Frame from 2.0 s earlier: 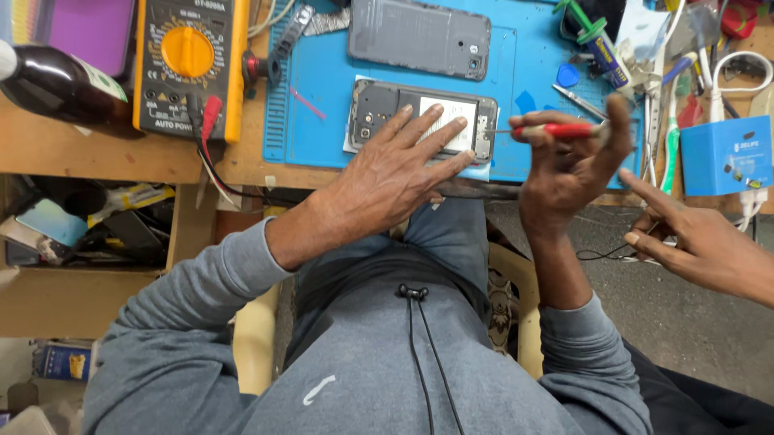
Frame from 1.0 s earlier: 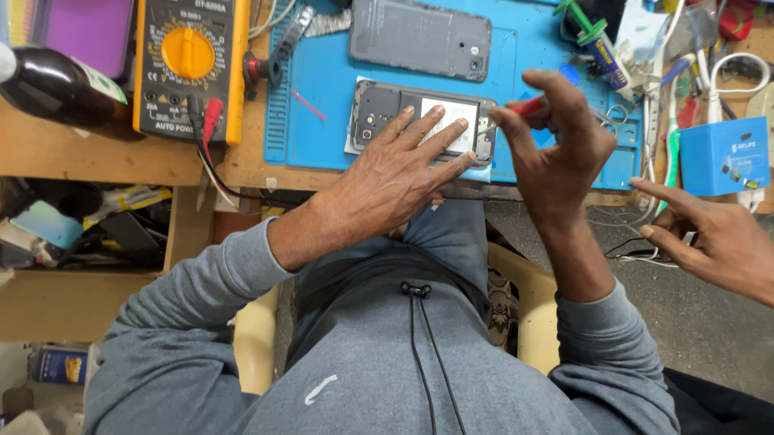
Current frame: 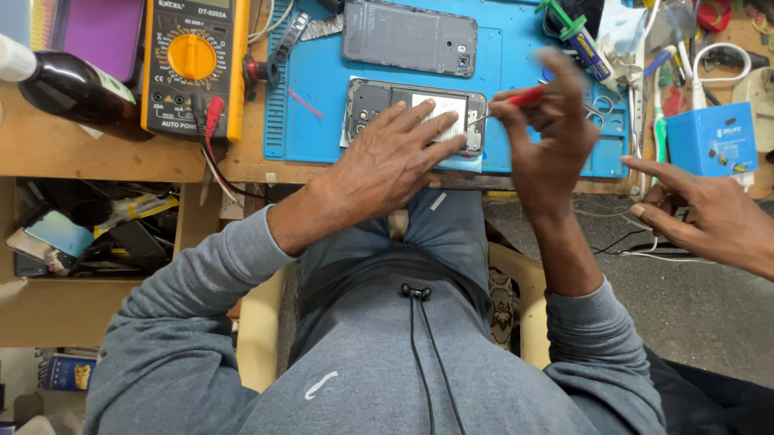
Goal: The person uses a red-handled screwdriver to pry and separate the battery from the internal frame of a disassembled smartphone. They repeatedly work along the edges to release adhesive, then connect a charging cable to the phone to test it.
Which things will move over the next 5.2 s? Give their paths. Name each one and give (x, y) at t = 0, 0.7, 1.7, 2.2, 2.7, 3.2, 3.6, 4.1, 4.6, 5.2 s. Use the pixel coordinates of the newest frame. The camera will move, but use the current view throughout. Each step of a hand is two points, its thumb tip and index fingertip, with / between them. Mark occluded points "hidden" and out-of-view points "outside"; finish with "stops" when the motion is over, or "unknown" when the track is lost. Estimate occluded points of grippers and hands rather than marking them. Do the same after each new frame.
red-handled screwdriver: (522, 98) (687, 225) (668, 194) (662, 186) (551, 152) (547, 148) (548, 148) (550, 150) (547, 149) (547, 155)
left hand: (441, 185)/(461, 135) (449, 177)/(462, 129) (430, 188)/(433, 144) (438, 184)/(436, 140) (450, 187)/(453, 145) (450, 190)/(458, 150) (450, 200)/(474, 153) stops
right hand: (502, 104)/(555, 68) (674, 213)/(720, 227) (654, 189)/(733, 186) (651, 181)/(736, 183) (547, 147)/(616, 128) (539, 146)/(603, 124) (539, 144)/(604, 123) (540, 145)/(606, 124) (539, 144)/(605, 124) (538, 150)/(607, 133)

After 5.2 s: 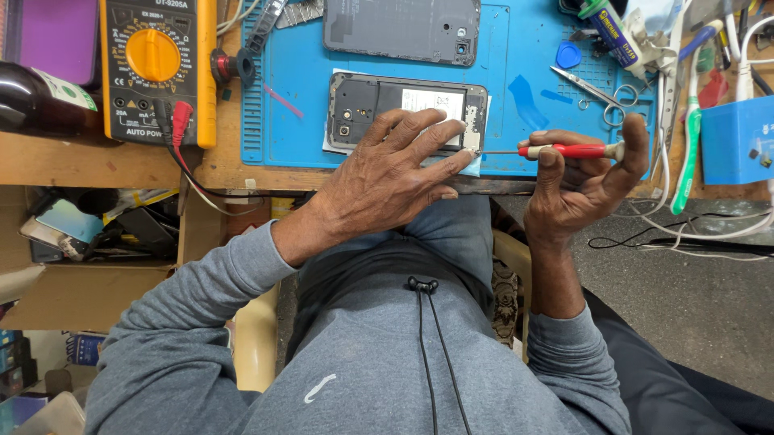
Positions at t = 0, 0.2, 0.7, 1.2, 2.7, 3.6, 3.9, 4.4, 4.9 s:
red-handled screwdriver: (559, 151) (558, 151) (535, 138) (536, 136) (528, 149) (516, 148) (517, 143) (509, 146) (544, 113)
left hand: (452, 200)/(472, 155) (451, 198)/(472, 153) (453, 196)/(473, 149) (456, 191)/(461, 150) (449, 193)/(464, 152) (448, 189)/(463, 150) (449, 187)/(464, 150) (444, 194)/(462, 150) (449, 189)/(459, 138)
right hand: (549, 145)/(630, 127) (545, 144)/(627, 126) (508, 143)/(559, 96) (508, 141)/(560, 93) (508, 144)/(543, 111) (497, 158)/(522, 121) (496, 155)/(525, 114) (494, 154)/(514, 119) (530, 106)/(614, 69)

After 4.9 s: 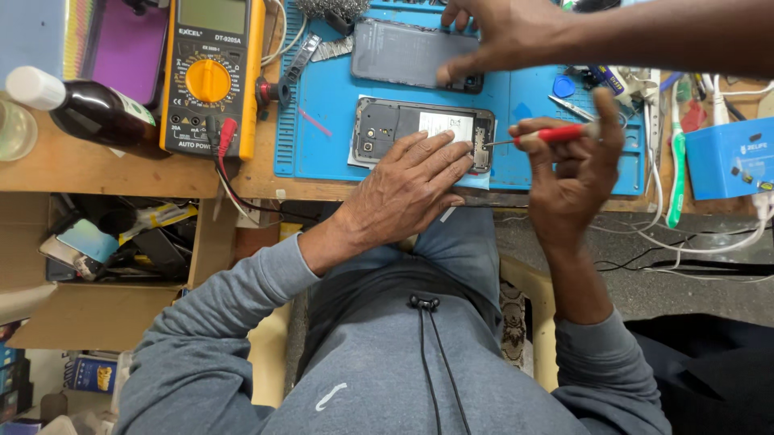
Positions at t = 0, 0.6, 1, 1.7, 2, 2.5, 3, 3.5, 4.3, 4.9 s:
red-handled screwdriver: (547, 135) (514, 133) (513, 104) (501, 105) (508, 105) (508, 97) (506, 101) (492, 111) (506, 117) (503, 114)
left hand: (460, 204)/(470, 158) (459, 206)/(469, 160) (483, 140)/(496, 91) (504, 128)/(513, 84) (511, 128)/(497, 98) (507, 120)/(492, 82) (506, 124)/(492, 71) (475, 139)/(477, 92) (477, 140)/(486, 89) (485, 128)/(484, 88)
right hand: (534, 130)/(606, 97) (490, 139)/(528, 99) (494, 126)/(519, 64) (477, 124)/(502, 64) (493, 115)/(502, 72) (488, 107)/(497, 63) (484, 115)/(500, 66) (476, 127)/(496, 75) (485, 132)/(515, 75) (485, 134)/(510, 81)

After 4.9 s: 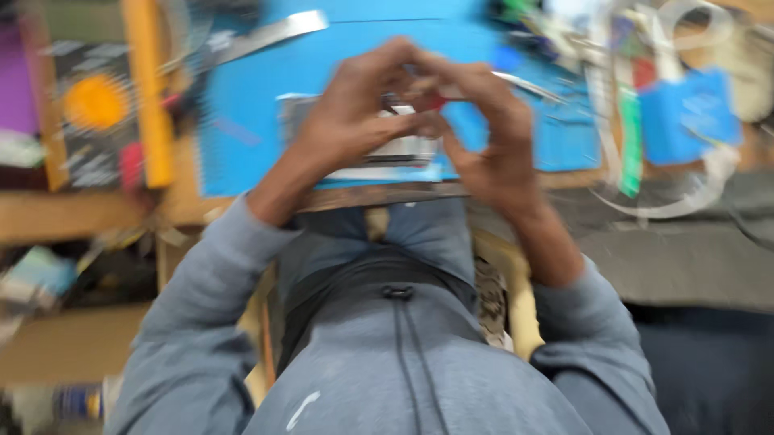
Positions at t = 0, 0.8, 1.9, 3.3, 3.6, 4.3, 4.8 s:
red-handled screwdriver: (435, 101) (497, 74) (511, 212) (477, 213) (470, 216) (478, 210) (513, 119)
left hand: (426, 113)/(418, 71) (420, 129)/(413, 113) (384, 223)/(393, 218) (392, 232)/(398, 229) (395, 236)/(396, 230) (388, 233)/(394, 222) (389, 201)/(386, 152)
right hand: (423, 122)/(434, 67) (482, 83)/(551, 14) (501, 208)/(593, 179) (468, 215)/(535, 184) (455, 221)/(523, 188) (457, 215)/(546, 187) (495, 122)/(594, 110)

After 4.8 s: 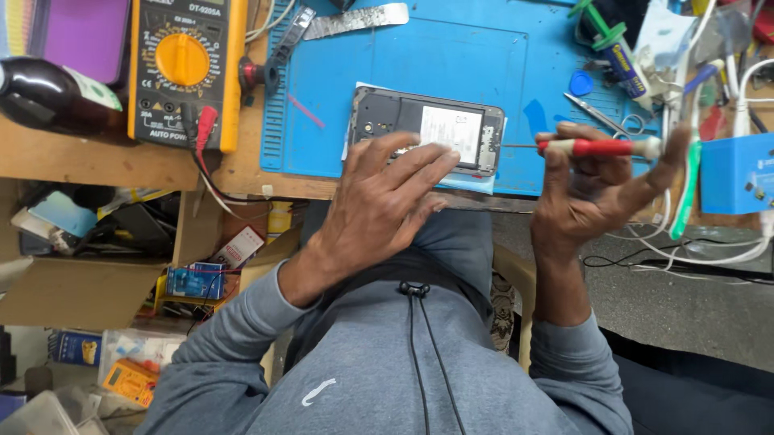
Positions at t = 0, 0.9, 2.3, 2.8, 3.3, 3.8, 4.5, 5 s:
red-handled screwdriver: (583, 147) (608, 133) (401, 91) (378, 78) (385, 73) (375, 73) (383, 73) (592, 83)
left hand: (441, 206)/(450, 157) (375, 177)/(357, 83) (385, 175)/(367, 124) (387, 171)/(360, 99) (384, 170)/(352, 84) (384, 169)/(352, 88) (385, 169)/(351, 86) (382, 168)/(370, 107)
right hand: (560, 147)/(674, 154) (591, 131)/(703, 141) (393, 103)/(414, 49) (376, 90)/(363, 39) (374, 90)/(372, 36) (366, 90)/(356, 30) (375, 93)/(368, 33) (578, 94)/(696, 57)

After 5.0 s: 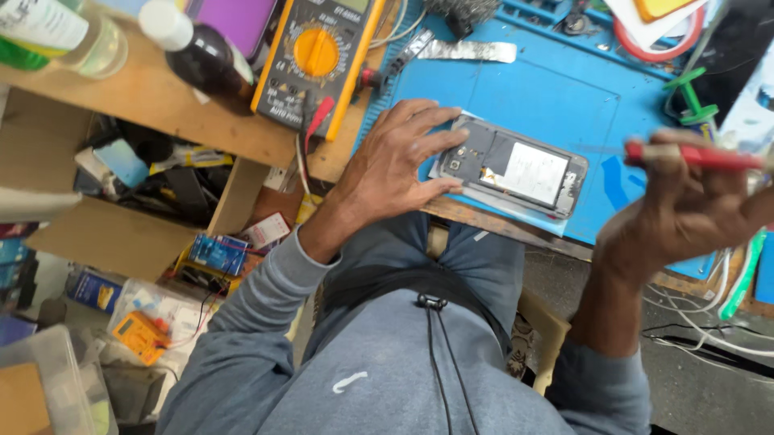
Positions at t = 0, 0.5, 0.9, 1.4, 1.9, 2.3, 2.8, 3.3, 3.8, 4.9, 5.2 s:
red-handled screwdriver: (680, 156) outside (760, 318) outside outside (770, 356) outside (647, 203) (634, 189) (635, 194) (642, 192)
left hand: (454, 189)/(461, 132) (443, 192)/(464, 121) (439, 195)/(463, 117) (459, 211)/(487, 152) (492, 219)/(525, 150) (485, 220)/(519, 153) (484, 224)/(519, 182) (507, 234)/(529, 192) (508, 234)/(529, 191) (508, 236)/(539, 194) (526, 219)/(542, 185)
right hand: (663, 163)/outside (770, 309)/outside (747, 306)/outside outside (763, 331)/outside (765, 326)/outside outside (619, 198)/(722, 193) (605, 178)/(698, 168) (591, 190)/(707, 181) (610, 188)/(721, 182)

